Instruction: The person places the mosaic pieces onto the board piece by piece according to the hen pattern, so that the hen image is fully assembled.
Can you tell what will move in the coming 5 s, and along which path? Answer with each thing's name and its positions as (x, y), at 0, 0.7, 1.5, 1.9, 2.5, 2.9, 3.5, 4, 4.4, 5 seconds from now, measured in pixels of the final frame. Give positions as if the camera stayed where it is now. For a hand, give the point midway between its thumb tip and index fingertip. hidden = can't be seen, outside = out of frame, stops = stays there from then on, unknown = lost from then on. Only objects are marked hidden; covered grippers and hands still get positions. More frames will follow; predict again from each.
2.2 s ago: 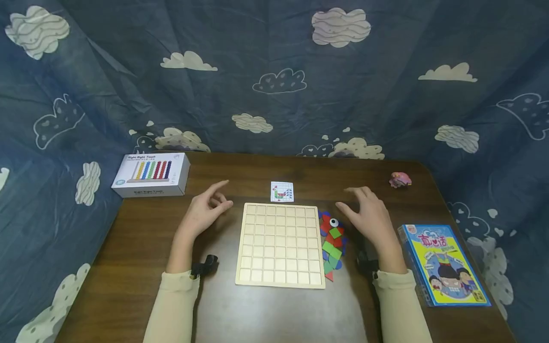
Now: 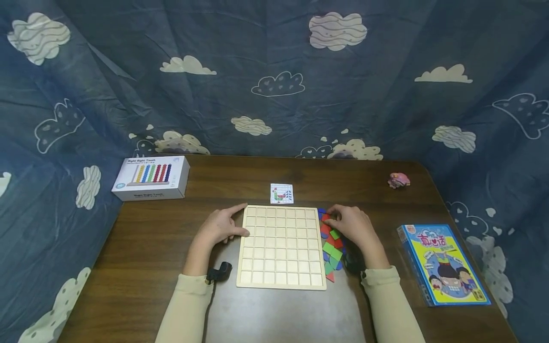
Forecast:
red quarter-circle piece: (325, 218) (274, 213) (263, 222) stops
white square eye piece: (334, 223) (334, 223) (334, 223) (334, 223) (334, 223) (334, 223) (332, 218) (330, 218) (329, 218) (301, 214)
right hand: (333, 217) (285, 213) (270, 220) (272, 218) (309, 200) (344, 212) (341, 218) (338, 217) (339, 217) (310, 216)

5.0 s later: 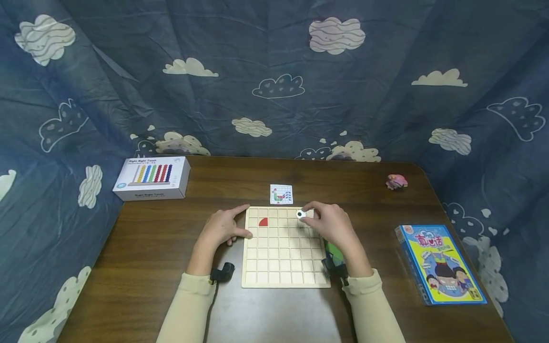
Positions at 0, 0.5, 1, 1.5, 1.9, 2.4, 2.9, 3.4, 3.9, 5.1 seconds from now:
white square eye piece: (301, 214) (263, 230) stops
red triangle piece: (343, 231) (343, 231) (343, 231) (343, 231) (343, 231) (343, 231) (342, 230) (341, 227) (297, 220) (254, 231)
right hand: (309, 216) (272, 229) (272, 230) (272, 230) (294, 217) (353, 226) (351, 228) (351, 225) (307, 220) (263, 229)

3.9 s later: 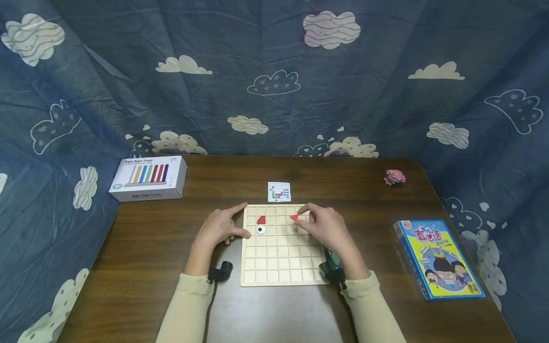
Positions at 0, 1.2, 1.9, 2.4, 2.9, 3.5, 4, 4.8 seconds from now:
red triangle piece: (294, 218) (252, 229) stops
light green square piece: (335, 230) (335, 230) (335, 230) (335, 230) (336, 227) (338, 227) (285, 230) (263, 239)
right hand: (305, 218) (260, 227) (328, 216) (345, 230) (346, 228) (348, 228) (296, 230) (274, 237)

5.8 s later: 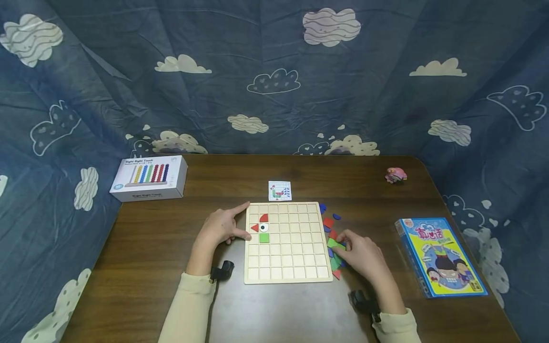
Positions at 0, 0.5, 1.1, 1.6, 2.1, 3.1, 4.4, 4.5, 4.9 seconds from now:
light green square piece: (333, 244) (334, 241) (321, 238) (266, 247) stops
right hand: (342, 244) (344, 242) (331, 240) (277, 247) (275, 246) (275, 247) (358, 243) (357, 248) (353, 247)

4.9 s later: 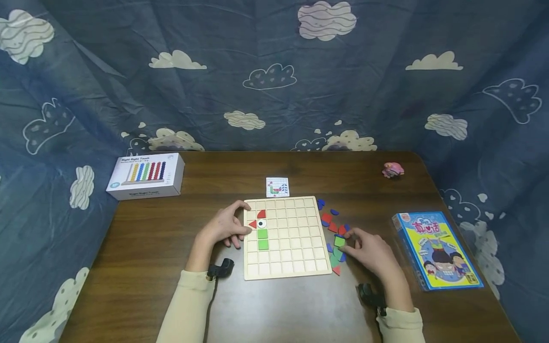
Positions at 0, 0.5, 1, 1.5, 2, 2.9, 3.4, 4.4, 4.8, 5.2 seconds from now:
light green square piece: (340, 242) (324, 237) (277, 255) stops
green quarter-circle piece: (334, 260) (334, 260) (334, 260) (334, 260) (334, 260) (331, 244) (330, 241) stops
right hand: (350, 242) (334, 239) (286, 254) (287, 252) (338, 257) (338, 242) (338, 241) stops

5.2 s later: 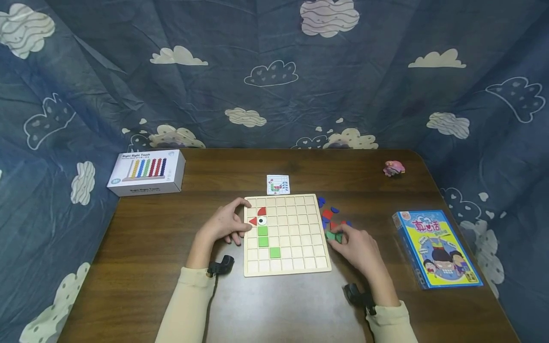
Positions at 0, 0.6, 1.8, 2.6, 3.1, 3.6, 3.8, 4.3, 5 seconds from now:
green quarter-circle piece: (330, 235) (264, 252) stops
green quarter-circle piece: (339, 237) (339, 237) (339, 237) (339, 237) (339, 237) (341, 238) (342, 239) (335, 236) (325, 238)
right hand: (337, 235) (273, 251) (272, 252) (272, 252) (273, 252) (311, 238) (350, 239) (348, 235) (328, 237)

